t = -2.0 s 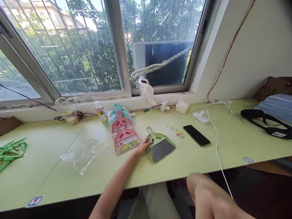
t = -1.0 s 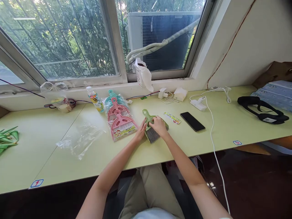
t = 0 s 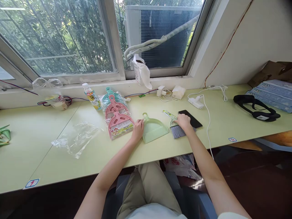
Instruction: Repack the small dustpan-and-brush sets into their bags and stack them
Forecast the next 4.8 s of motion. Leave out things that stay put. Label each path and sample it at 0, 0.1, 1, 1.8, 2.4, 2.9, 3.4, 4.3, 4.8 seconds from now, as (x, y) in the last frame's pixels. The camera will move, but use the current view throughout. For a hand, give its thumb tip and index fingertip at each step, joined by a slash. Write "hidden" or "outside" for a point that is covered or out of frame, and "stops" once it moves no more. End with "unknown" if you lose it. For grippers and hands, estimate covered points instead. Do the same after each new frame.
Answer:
green dustpan: (154, 130) (153, 129) (153, 134) (161, 136) (161, 135) (151, 124) (145, 117) (142, 113) (141, 113)
green hand brush: (176, 128) (176, 128) (164, 135) (164, 135) (162, 136) (152, 124) (147, 116) (144, 113) (142, 112)
colorful label card: (169, 114) (169, 114) (169, 114) (169, 114) (169, 114) (169, 114) (170, 119) (161, 104) (149, 111)
left hand: (143, 122)/(145, 120) (143, 122)/(145, 121) (149, 128)/(155, 125) (149, 127)/(154, 126) (148, 126)/(152, 124) (147, 122)/(147, 118) (145, 122)/(142, 115) (144, 119)/(138, 115) (142, 120)/(136, 114)
right hand: (174, 121)/(179, 119) (174, 121)/(179, 120) (159, 128)/(161, 127) (157, 129)/(159, 129) (156, 130)/(159, 132) (153, 113)/(154, 115) (170, 120)/(171, 117) (161, 108)/(159, 108) (151, 111)/(151, 113)

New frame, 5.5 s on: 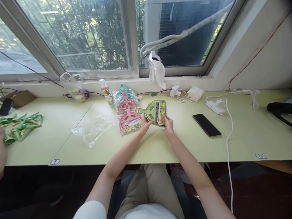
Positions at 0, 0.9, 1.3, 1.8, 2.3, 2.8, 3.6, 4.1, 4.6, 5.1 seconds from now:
green dustpan: (154, 113) (158, 114) (159, 113) (160, 113) (155, 115) (153, 114) (161, 113) (163, 112) (160, 110) (159, 109)
green hand brush: (155, 113) (159, 114) (160, 113) (161, 113) (156, 115) (153, 114) (162, 112) (163, 111) (160, 110) (159, 108)
colorful label card: (162, 113) (165, 115) (166, 114) (168, 114) (162, 116) (158, 115) (167, 115) (167, 115) (166, 113) (164, 113)
clear plastic bag: (93, 128) (94, 129) (120, 99) (130, 109) (134, 111) (142, 111) (158, 108) (160, 107) (158, 107) (158, 106)
left hand: (156, 120)/(150, 115) (92, 133)/(93, 134) (116, 109)/(115, 105) (138, 115)/(140, 107) (141, 116)/(145, 112) (148, 118)/(150, 114) (157, 118)/(154, 112) (158, 118)/(157, 116) (156, 117)/(156, 114) (158, 119)/(154, 115)
right hand: (162, 114)/(162, 115) (164, 116)/(163, 116) (165, 115)/(164, 115) (168, 114)/(168, 117) (161, 116)/(161, 117) (159, 116)/(158, 116) (166, 117)/(165, 118) (167, 116)/(166, 117) (166, 114)/(165, 114) (164, 116)/(164, 115)

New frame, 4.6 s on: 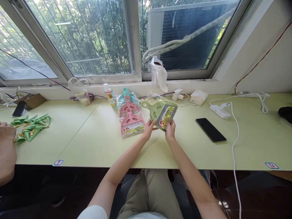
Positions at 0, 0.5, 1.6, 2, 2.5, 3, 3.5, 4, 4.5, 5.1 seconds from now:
green dustpan: (161, 114) (160, 112) (161, 115) (166, 113) (169, 112) (173, 112) (163, 113) (162, 115) (149, 109) (154, 116)
green hand brush: (162, 113) (161, 112) (161, 114) (166, 113) (169, 111) (173, 111) (163, 113) (162, 114) (149, 109) (154, 115)
colorful label card: (167, 117) (165, 117) (164, 119) (169, 118) (170, 117) (174, 116) (165, 117) (165, 119) (151, 113) (155, 119)
clear plastic bag: (159, 110) (159, 109) (161, 114) (166, 113) (169, 112) (173, 112) (163, 113) (162, 115) (149, 111) (154, 116)
left hand: (157, 121)/(157, 117) (159, 123)/(155, 118) (156, 121)/(155, 119) (161, 124)/(163, 121) (163, 127)/(161, 129) (167, 133)/(165, 136) (158, 121)/(154, 116) (160, 123)/(158, 120) (145, 117)/(142, 115) (150, 125)/(148, 122)
right hand: (167, 118)/(167, 117) (165, 119)/(166, 118) (167, 118)/(168, 115) (170, 117)/(172, 115) (173, 117)/(174, 114) (177, 117)/(179, 115) (167, 118)/(169, 116) (167, 118)/(169, 117) (169, 118)/(169, 111) (168, 118)/(166, 118)

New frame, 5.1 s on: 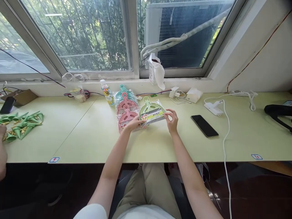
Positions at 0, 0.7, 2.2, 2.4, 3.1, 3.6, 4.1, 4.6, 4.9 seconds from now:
green dustpan: (151, 113) (153, 111) (130, 122) (130, 121) (127, 111) (127, 105) stops
green hand brush: (151, 112) (153, 110) (130, 122) (130, 121) (127, 111) (127, 105) stops
colorful label card: (153, 116) (154, 115) (131, 127) (131, 126) (128, 116) (128, 109) stops
clear plastic bag: (151, 113) (153, 112) (130, 122) (130, 122) (127, 112) (127, 105) stops
bagged pink dustpan set: (126, 120) (126, 120) (126, 120) (121, 112) (120, 101) (119, 90) (118, 91) (118, 92) (118, 114)
left hand: (147, 121)/(146, 119) (149, 123)/(148, 115) (123, 131)/(119, 128) (124, 130)/(114, 122) (121, 118)/(115, 112) (122, 111)/(117, 105) (121, 111)/(117, 107) (122, 112)/(113, 108) (107, 113)/(105, 112)
right hand: (165, 114)/(163, 114) (166, 115)/(164, 113) (143, 127)/(143, 119) (141, 126)/(140, 119) (139, 117)/(140, 110) (138, 111)/(138, 106) (136, 111)/(137, 105) (137, 115)/(140, 108) (149, 112)/(150, 108)

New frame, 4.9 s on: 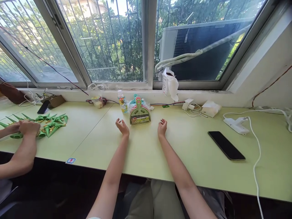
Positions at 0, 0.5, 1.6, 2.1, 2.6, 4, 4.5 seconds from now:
green dustpan: (140, 114) (140, 114) (160, 120) (157, 122) (163, 126) (173, 125) (171, 125)
green hand brush: (140, 114) (140, 114) (160, 120) (157, 122) (163, 126) (174, 125) (172, 125)
colorful label card: (140, 119) (140, 119) (161, 128) (161, 129) (170, 132) (182, 129) (179, 129)
clear plastic bag: (140, 115) (140, 115) (160, 121) (158, 123) (160, 125) (113, 130) (113, 130)
left hand: (121, 120)/(119, 119) (122, 121)/(122, 120) (152, 121)/(153, 120) (151, 123)/(151, 121) (151, 122)/(154, 121) (116, 118)/(114, 121) (144, 115)/(143, 112)
right hand: (161, 123)/(163, 119) (161, 125)/(159, 122) (173, 123)/(174, 122) (165, 127)/(165, 127) (169, 127)/(172, 125) (182, 124)/(183, 123) (180, 124)/(181, 124)

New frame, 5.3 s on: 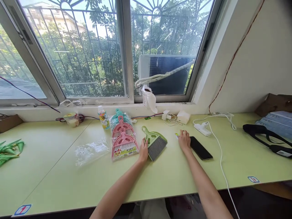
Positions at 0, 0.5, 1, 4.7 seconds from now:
green dustpan: (155, 144) (155, 146) (156, 151) (153, 150)
green hand brush: (155, 144) (153, 145) (156, 146) (171, 148)
left hand: (147, 139)/(146, 137) (147, 140)/(148, 136) (150, 140)/(152, 138) (145, 142)/(145, 142)
right hand: (180, 135)/(180, 130) (151, 140)/(152, 138) (155, 141)/(157, 143) (173, 147)/(169, 143)

